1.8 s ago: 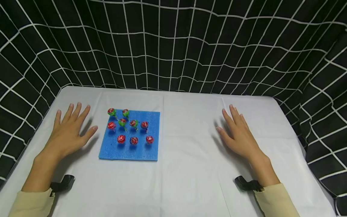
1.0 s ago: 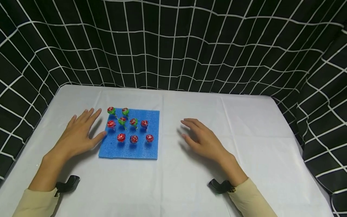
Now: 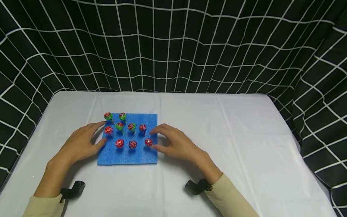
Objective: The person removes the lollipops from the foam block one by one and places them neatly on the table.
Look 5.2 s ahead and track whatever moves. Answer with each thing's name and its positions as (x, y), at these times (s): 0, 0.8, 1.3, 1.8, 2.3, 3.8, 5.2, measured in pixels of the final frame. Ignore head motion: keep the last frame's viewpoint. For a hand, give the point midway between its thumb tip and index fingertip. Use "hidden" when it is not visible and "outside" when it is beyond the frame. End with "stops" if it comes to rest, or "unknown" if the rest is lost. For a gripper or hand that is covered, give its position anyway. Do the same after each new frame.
reddish-brown wrapped lollipop: (149, 142) (148, 141) (146, 141) (146, 141) (145, 142) (166, 124) (168, 124)
right hand: (161, 138) (158, 140) (155, 139) (155, 139) (155, 139) (174, 125) (178, 124)

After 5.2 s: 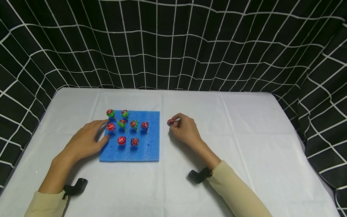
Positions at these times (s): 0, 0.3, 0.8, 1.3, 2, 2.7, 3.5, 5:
purple wrapped lollipop: (145, 125) (145, 125) (145, 125) (145, 125) (144, 125) (143, 125) (147, 122) (171, 119)
right hand: (180, 122) (180, 122) (178, 123) (167, 123) (156, 124) (154, 125) (158, 122) (179, 119)

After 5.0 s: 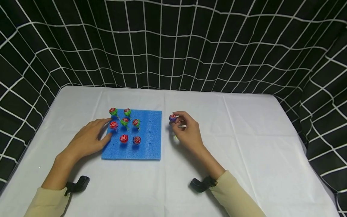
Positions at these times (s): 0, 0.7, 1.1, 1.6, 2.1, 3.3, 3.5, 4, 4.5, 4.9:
purple wrapped lollipop: (173, 119) (181, 119) (181, 122) stops
right hand: (181, 119) (189, 121) (189, 122) (188, 123) (189, 121) (158, 130) (151, 134) (148, 138) stops

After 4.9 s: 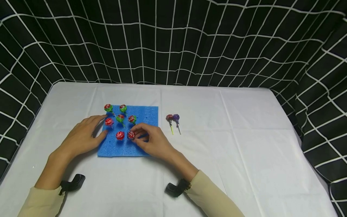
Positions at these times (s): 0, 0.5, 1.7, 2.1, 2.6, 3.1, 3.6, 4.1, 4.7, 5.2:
purple wrapped lollipop: (131, 135) (130, 136) (133, 129) (146, 125) (159, 122) (170, 118) (177, 116) (182, 116) stops
right hand: (144, 134) (143, 134) (146, 130) (157, 126) (169, 123) (179, 120) (185, 118) (191, 117) stops

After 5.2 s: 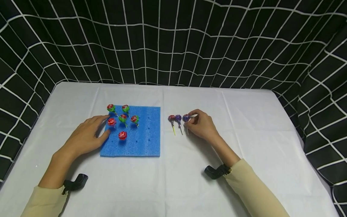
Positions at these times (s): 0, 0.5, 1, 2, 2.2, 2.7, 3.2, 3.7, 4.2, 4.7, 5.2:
right hand: (194, 118) (195, 116) (193, 113) (167, 118) (160, 119) (149, 119) (146, 120) (147, 119) (147, 119) (147, 118) (149, 121)

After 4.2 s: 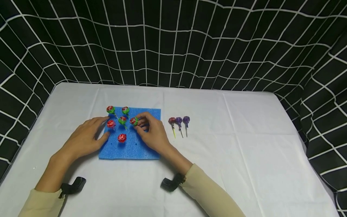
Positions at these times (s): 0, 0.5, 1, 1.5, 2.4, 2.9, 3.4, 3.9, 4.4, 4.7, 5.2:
green wrapped lollipop: (134, 121) (134, 119) (136, 122) (148, 118) (170, 115) (185, 113) (193, 115) (195, 119) stops
right hand: (147, 121) (147, 120) (149, 123) (158, 120) (178, 118) (191, 116) (199, 117) (203, 120) stops

